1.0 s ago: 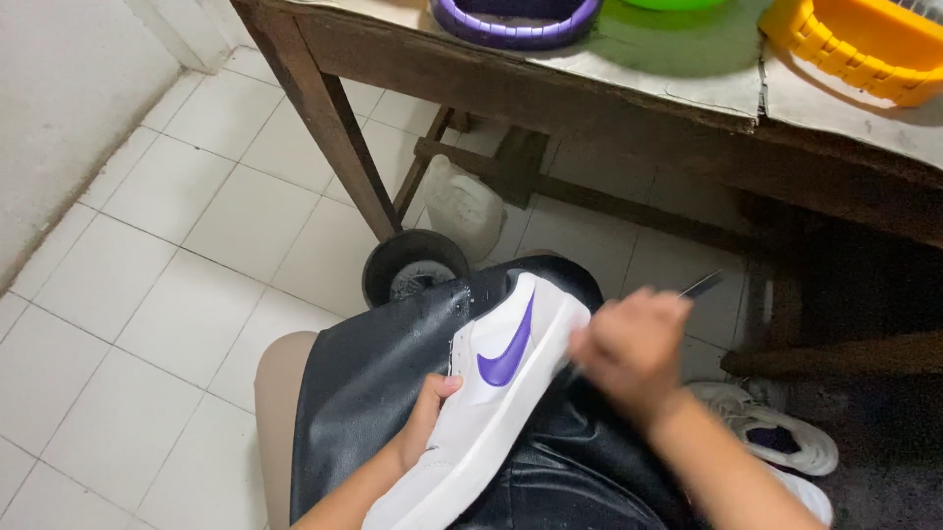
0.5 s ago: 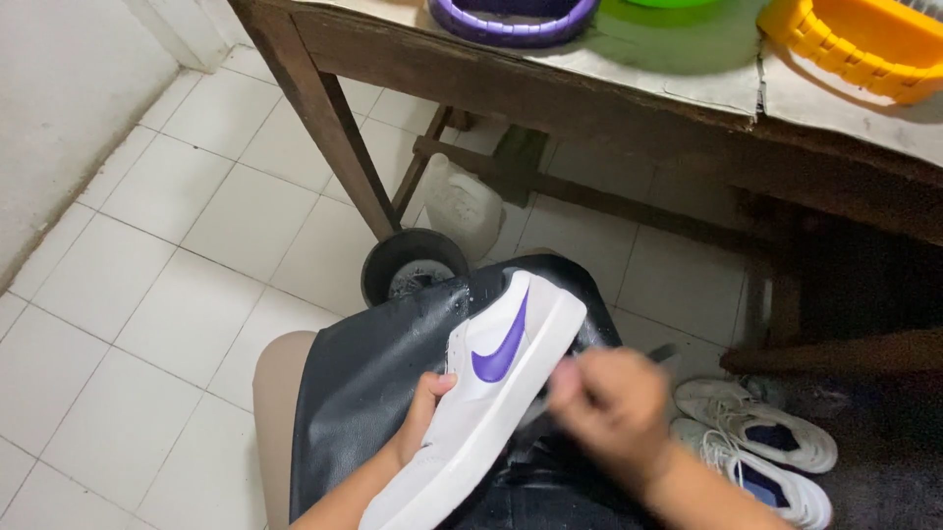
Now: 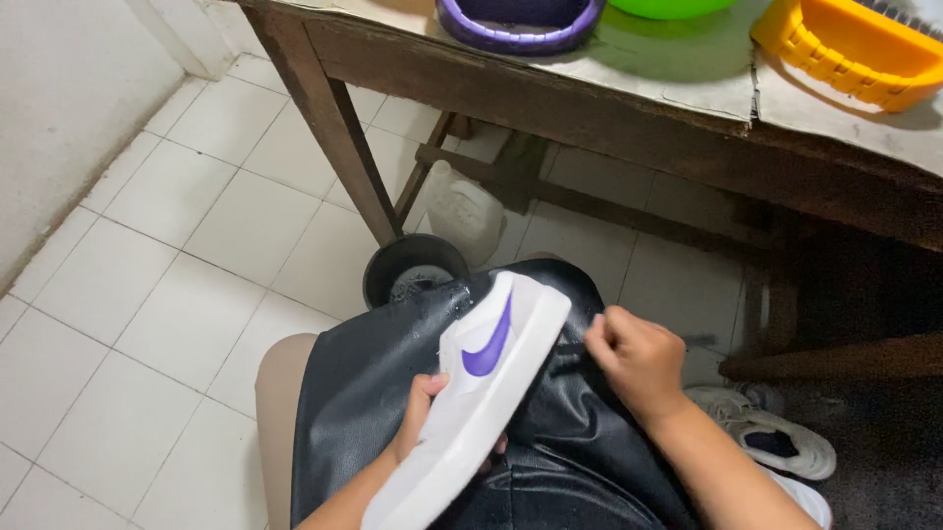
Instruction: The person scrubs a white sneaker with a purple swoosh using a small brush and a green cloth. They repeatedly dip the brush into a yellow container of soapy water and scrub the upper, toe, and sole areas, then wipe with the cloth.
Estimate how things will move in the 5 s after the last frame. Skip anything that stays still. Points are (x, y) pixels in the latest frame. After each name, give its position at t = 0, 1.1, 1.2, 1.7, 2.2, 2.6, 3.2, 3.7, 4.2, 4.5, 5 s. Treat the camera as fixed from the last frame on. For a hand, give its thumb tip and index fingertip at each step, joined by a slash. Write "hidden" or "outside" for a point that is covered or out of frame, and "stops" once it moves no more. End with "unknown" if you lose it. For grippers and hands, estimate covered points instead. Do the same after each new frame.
white sneaker with purple swoosh: (471, 400) (485, 401) (484, 400) (493, 402) (491, 398) (494, 397) (477, 388) (408, 401) (327, 307) (348, 142) (370, 162)
small dark toothbrush: (634, 347) (644, 328) (587, 383) (663, 282) (605, 313) (642, 267) (609, 330) (544, 334) (559, 211) outside outside
left hand: (444, 379)/(510, 403) (457, 378)/(503, 400) (458, 377)/(501, 402) (460, 383)/(505, 407) (466, 377)/(503, 385) (465, 378)/(505, 377) (437, 388)/(483, 401) (375, 404)/(388, 351) (298, 303)/(341, 268) (357, 135)/(356, 108) (395, 184)/(306, 177)
right hand: (602, 320)/(617, 350) (598, 303)/(613, 345) (544, 366)/(572, 400) (622, 264)/(639, 294) (565, 311)/(586, 344) (609, 252)/(621, 284) (584, 324)/(572, 275) (498, 352)/(475, 289) (503, 195)/(516, 188) outside outside

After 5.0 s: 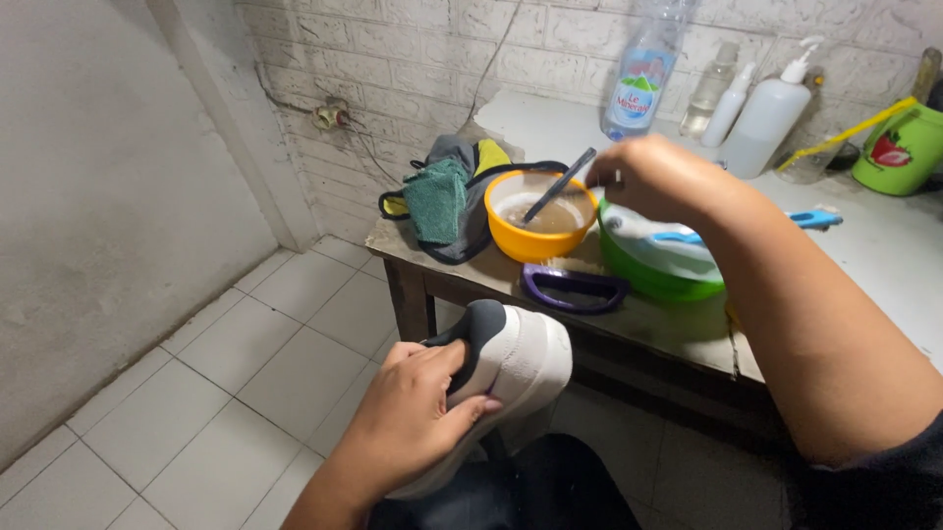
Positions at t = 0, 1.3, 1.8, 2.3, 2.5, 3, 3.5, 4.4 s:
white sneaker with purple swoosh: (486, 390) outside outside outside outside outside outside outside
small dark toothbrush: (656, 180) outside (610, 468) (598, 461) outside (612, 451) (570, 490) (577, 527)
left hand: (499, 404)/(447, 397) outside outside outside outside outside outside outside
right hand: (608, 191)/(591, 191) outside (549, 487)/(582, 489) (533, 489)/(574, 492) outside (545, 460)/(584, 475) (518, 500)/(554, 523) outside

